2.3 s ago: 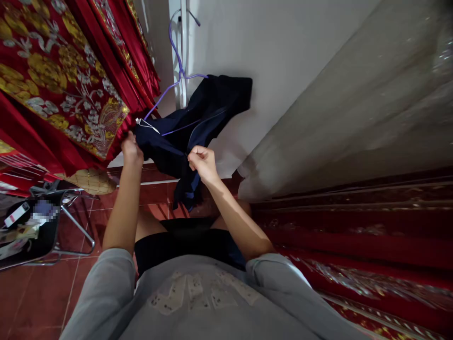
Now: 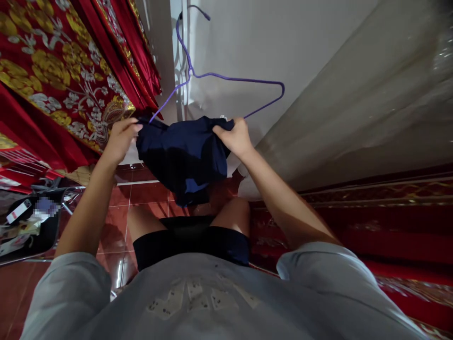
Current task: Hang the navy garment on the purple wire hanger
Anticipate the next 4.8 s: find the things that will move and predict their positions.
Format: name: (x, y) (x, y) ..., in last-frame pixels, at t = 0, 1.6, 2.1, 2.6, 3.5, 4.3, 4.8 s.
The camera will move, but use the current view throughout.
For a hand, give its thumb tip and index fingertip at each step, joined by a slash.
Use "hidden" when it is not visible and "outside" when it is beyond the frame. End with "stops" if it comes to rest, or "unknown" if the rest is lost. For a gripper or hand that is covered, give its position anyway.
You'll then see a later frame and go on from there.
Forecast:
navy garment: (185, 157) (208, 118) (195, 188) (190, 147) (179, 145) (193, 140) (187, 137)
purple wire hanger: (197, 90) (172, 64) (190, 161) (216, 92) (193, 86) stops
left hand: (143, 127)/(141, 126) (150, 101)/(143, 97) (195, 141)/(180, 149) unknown
right hand: (211, 129)/(225, 133) (332, 34)/(261, 54) (190, 162)/(192, 130) (225, 124)/(244, 99) (188, 166)/(191, 173) (190, 171)/(191, 181) (193, 136)/(193, 144)

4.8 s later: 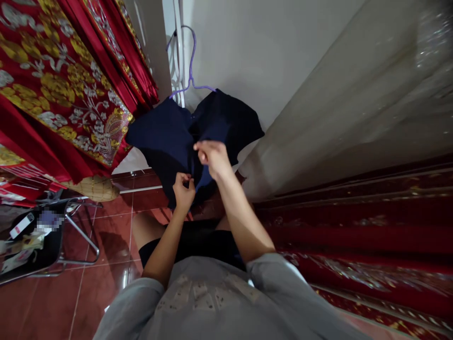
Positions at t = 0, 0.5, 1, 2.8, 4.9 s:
navy garment: (188, 144) (189, 142) (190, 140) (201, 156) (190, 171)
purple wire hanger: (192, 97) (192, 97) (192, 97) (192, 97) (205, 92)
left hand: (192, 179)/(188, 181) (201, 183)/(198, 176) (202, 182)/(201, 175) (167, 156)/(171, 167) (145, 127)/(154, 125)
right hand: (194, 142)/(194, 150) (190, 135)/(191, 129) (196, 128)/(201, 129) (200, 175)/(203, 176) (218, 137)/(225, 142)

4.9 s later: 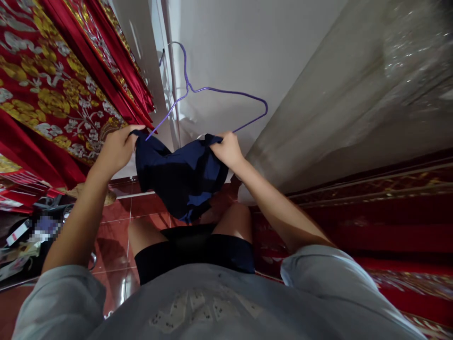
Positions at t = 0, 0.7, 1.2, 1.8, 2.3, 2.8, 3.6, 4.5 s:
navy garment: (183, 176) (202, 161) (191, 157) (184, 166) (157, 190) (176, 144) (176, 151) (177, 151)
purple wire hanger: (194, 102) (179, 104) (177, 106) (152, 105) (144, 156) (161, 70) (166, 105) (166, 105)
left hand: (138, 135)/(147, 133) (145, 122)/(151, 122) (136, 125)/(132, 131) (146, 112)/(159, 115) (145, 155)/(140, 167) (148, 147)/(154, 136) (181, 192)/(181, 194) (191, 198)/(183, 185)

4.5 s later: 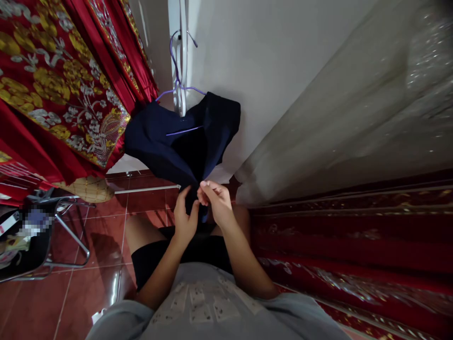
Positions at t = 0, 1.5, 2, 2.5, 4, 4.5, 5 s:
navy garment: (184, 149) (192, 150) (191, 147) (188, 188) (181, 172) (203, 154) (197, 156)
purple wire hanger: (180, 100) (180, 100) (180, 100) (180, 100) (191, 99) (184, 103) (184, 106)
left hand: (196, 200)/(187, 185) (164, 97)/(163, 99) (153, 167)/(154, 170) (187, 166)/(191, 159) (150, 115)/(151, 107) (147, 110)/(150, 117) (142, 119)/(141, 125)
right hand: (200, 183)/(199, 195) (186, 129)/(189, 144) (198, 160)/(199, 170) (187, 165)/(186, 170) (206, 136)/(210, 145) unknown

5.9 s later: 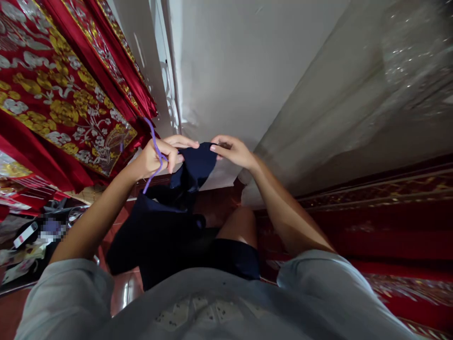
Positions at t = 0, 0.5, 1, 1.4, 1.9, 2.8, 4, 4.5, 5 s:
navy garment: (168, 210) (206, 145) (191, 166) (175, 158) (179, 159) (181, 157) (192, 146) (181, 198) (187, 174)
purple wire hanger: (159, 168) (223, 71) (177, 116) (171, 114) stops
left hand: (188, 164)/(172, 162) (110, 139)/(131, 143) unknown
right hand: (209, 147)/(209, 150) (294, 93)/(288, 98) (249, 121)/(243, 126) (187, 158)/(195, 156) (191, 183)/(193, 194) (174, 114)/(178, 127) (186, 163)/(188, 173) (176, 167)/(173, 171) (184, 136)/(188, 134)

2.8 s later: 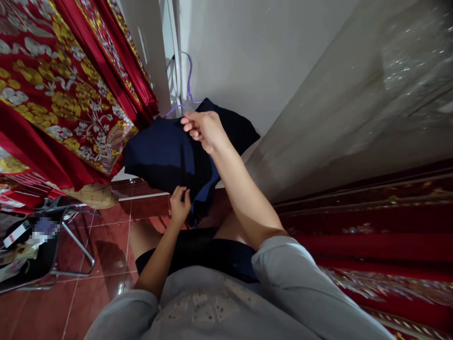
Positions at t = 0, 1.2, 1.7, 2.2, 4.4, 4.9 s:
navy garment: (185, 156) (196, 145) (184, 197) (190, 173) (200, 156) (200, 160)
left hand: (189, 189)/(190, 191) (142, 163)/(149, 170) (178, 163)/(183, 161) (152, 174)/(149, 180) (150, 128)/(154, 126) (146, 130)/(148, 124)
right hand: (182, 112)/(184, 125) (191, 162)/(192, 172) (180, 166)/(177, 170) (189, 134)/(193, 133) unknown

